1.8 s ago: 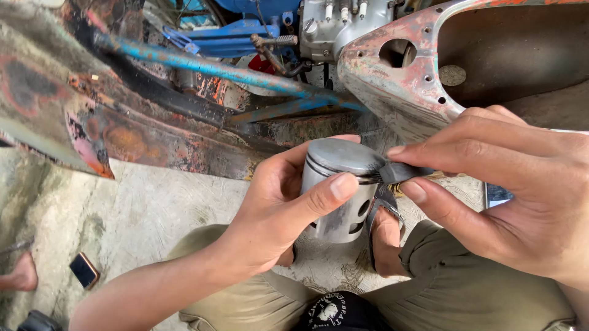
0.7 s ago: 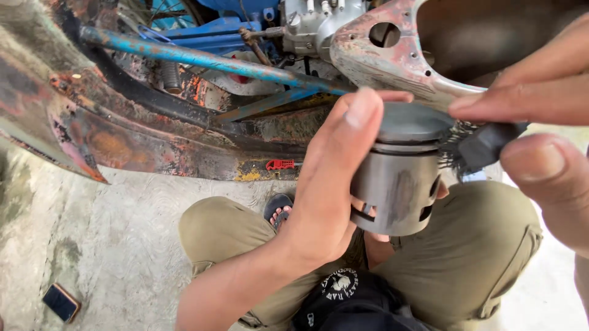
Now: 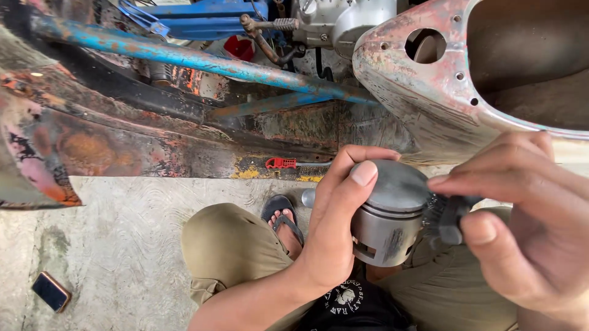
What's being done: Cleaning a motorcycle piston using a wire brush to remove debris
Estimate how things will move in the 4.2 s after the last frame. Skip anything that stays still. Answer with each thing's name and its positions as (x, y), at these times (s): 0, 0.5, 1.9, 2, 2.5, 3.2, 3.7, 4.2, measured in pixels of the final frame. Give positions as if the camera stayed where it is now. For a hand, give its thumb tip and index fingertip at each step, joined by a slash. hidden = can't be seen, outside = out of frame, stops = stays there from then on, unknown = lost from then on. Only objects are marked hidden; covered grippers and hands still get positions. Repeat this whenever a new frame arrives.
silver metal piston: (388, 213) (375, 195) (359, 161) (358, 159) (356, 155) (352, 165) (354, 181) (351, 193)
black-handled wire brush: (453, 215) (438, 190) (407, 171) (408, 168) (399, 171) (408, 158) stops
left hand: (368, 171)/(394, 163) (357, 164)/(380, 150) (354, 145)/(356, 128) (352, 144)/(355, 127) (351, 142)/(352, 125) (337, 146)/(349, 132) (330, 149)/(363, 147) (326, 157)/(366, 148)
right hand: (470, 222)/(436, 180) (443, 199)/(439, 166) (409, 175)/(407, 155) (410, 175)/(409, 149) (403, 175)/(402, 154) (408, 164)/(409, 147) (405, 169)/(407, 151) (397, 166)/(400, 153)

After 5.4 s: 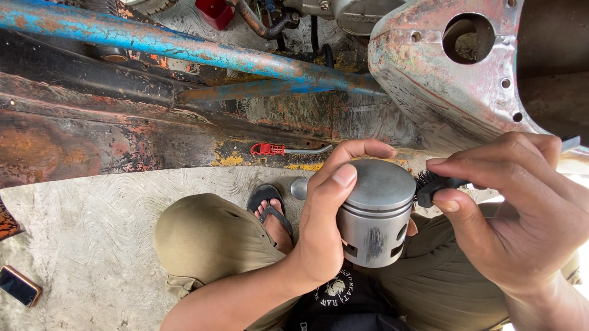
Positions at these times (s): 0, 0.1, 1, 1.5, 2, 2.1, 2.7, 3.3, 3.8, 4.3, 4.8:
silver metal piston: (375, 212) (375, 209) (370, 196) (371, 184) (371, 184) (375, 187) (374, 190) (400, 206) (363, 224) (365, 235) (368, 208)
black-handled wire brush: (440, 186) (440, 186) (438, 166) (420, 177) (417, 195) (430, 182) (432, 178) (498, 179) (452, 203) (435, 226) (437, 208)
left hand: (352, 169)/(390, 156) (352, 167)/(391, 157) (347, 153)/(384, 149) (359, 147)/(380, 142) (354, 147)/(377, 141) (355, 149)/(379, 144) (355, 154)/(377, 144) (425, 235)/(410, 139) (366, 218)/(393, 170) (385, 238)/(391, 182) (399, 214)/(392, 156)
right hand: (440, 192)/(439, 171) (440, 192)/(440, 169) (429, 171)/(430, 153) (417, 186)/(416, 164) (408, 214)/(413, 176) (425, 196)/(430, 164) (433, 181)/(432, 163) (523, 195)/(486, 147) (481, 216)/(438, 182) (443, 244)/(427, 200) (445, 225)/(434, 189)

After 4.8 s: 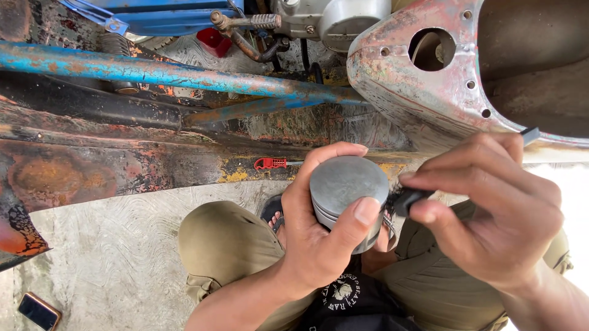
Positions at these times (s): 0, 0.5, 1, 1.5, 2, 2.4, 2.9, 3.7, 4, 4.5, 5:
silver metal piston: (349, 200) (360, 189) (361, 178) (360, 173) (359, 171) (369, 168) (367, 170) (367, 176) (368, 175) (365, 174) (361, 165)
black-handled wire brush: (411, 198) (422, 169) (429, 173) (428, 166) (422, 165) (428, 163) (433, 169) (434, 171) (429, 163) (425, 170) (413, 162)
left hand: (372, 201)/(368, 155) (405, 217)/(365, 139) (403, 203)/(360, 129) (402, 196)/(354, 128) (404, 191)/(348, 125) (410, 204)/(354, 123) (409, 211)/(368, 117) (413, 207)/(374, 130) (417, 208)/(375, 134) (417, 208)/(364, 129) (411, 192)/(360, 127)
right hand: (417, 210)/(410, 181) (421, 169)/(419, 161) (436, 175)/(427, 155) (415, 168)/(422, 144) (417, 169)/(420, 150) (426, 162)/(429, 143) (430, 166)/(431, 149) (428, 168)/(431, 152) (423, 162)/(425, 146) (421, 171)/(429, 151) (417, 164)/(420, 143)

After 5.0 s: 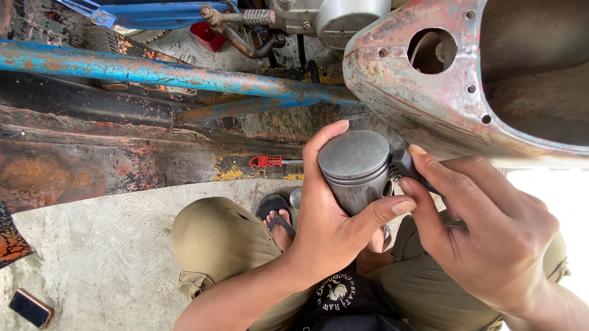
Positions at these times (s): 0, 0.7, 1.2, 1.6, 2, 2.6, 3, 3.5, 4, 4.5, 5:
black-handled wire brush: (410, 169) (403, 176) (404, 172) (423, 169) (427, 169) (414, 164) (408, 171) (415, 164) (413, 164) (411, 160) (408, 160)
left hand: (407, 204)/(356, 131) (404, 207)/(338, 130) (406, 208)/(338, 128) (395, 207)/(349, 120) (406, 210)/(369, 121) (409, 208)/(357, 127) (406, 207)/(341, 127) (409, 206)/(346, 126) (409, 205)/(342, 126) stops
right hand: (415, 171)/(419, 150) (408, 182)/(414, 160) (407, 178)/(414, 156) (420, 169)/(430, 151) (423, 166)/(430, 149) (415, 167)/(421, 150) (412, 174)/(420, 157) (419, 168)/(424, 148) (417, 168)/(424, 146) (413, 167)/(422, 147) (412, 166)/(419, 145)

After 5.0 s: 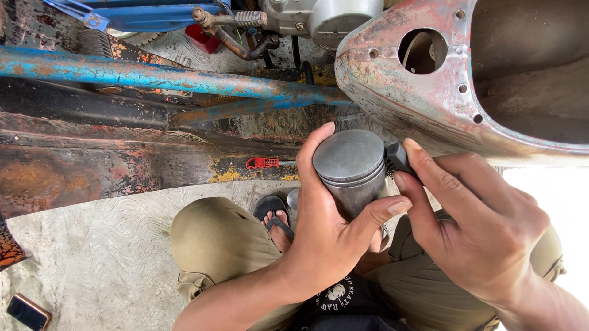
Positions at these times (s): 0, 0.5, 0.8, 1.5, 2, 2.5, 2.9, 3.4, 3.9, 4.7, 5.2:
silver metal piston: (352, 173) (351, 173) (348, 172) (364, 170) (371, 167) (361, 164) (353, 172) (371, 176) (362, 172) (361, 165) (365, 174)
black-handled wire brush: (401, 161) (399, 163) (396, 164) (417, 158) (425, 154) (411, 161) (404, 163) (419, 150) (412, 156) (413, 158) (417, 156)
left hand: (401, 203)/(333, 130) (402, 203)/(342, 130) (399, 201)/(338, 129) (398, 206)/(358, 127) (392, 203)/(363, 120) (396, 200)/(353, 124) (407, 210)/(341, 139) (396, 208)/(374, 132) (394, 201)/(355, 124) (415, 208)/(351, 131) (422, 226)/(370, 139)
right hand: (405, 167)/(411, 146) (408, 171)/(412, 149) (404, 168)/(409, 149) (420, 162)/(426, 143) (430, 159)/(433, 141) (417, 168)/(427, 148) (412, 169)/(413, 149) (427, 153)/(430, 135) (421, 159)/(422, 145) (422, 166)/(426, 145) (424, 162)/(427, 141)

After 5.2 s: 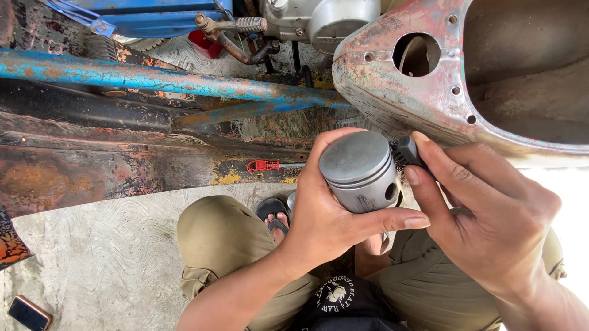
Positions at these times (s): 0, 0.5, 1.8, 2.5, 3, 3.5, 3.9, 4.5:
silver metal piston: (360, 172) (357, 171) (358, 164) (369, 169) (369, 167) (378, 162) (372, 157) (368, 163)
black-handled wire brush: (410, 154) (403, 162) (406, 167) (427, 152) (423, 150) (432, 148) (425, 149) (420, 151)
left hand: (415, 221)/(365, 138) (409, 209)/(362, 138) (395, 199)/(341, 120) (401, 205)/(372, 131) (404, 202)/(352, 125) (384, 194)/(354, 119) (395, 191)/(360, 110) (398, 201)/(346, 122)
right hand: (418, 161)/(420, 140) (416, 167)/(418, 149) (414, 171)/(421, 152) (429, 154)/(430, 135) (429, 156)/(430, 137) (438, 153)/(443, 138) (433, 154)/(435, 141) (427, 156)/(430, 139)

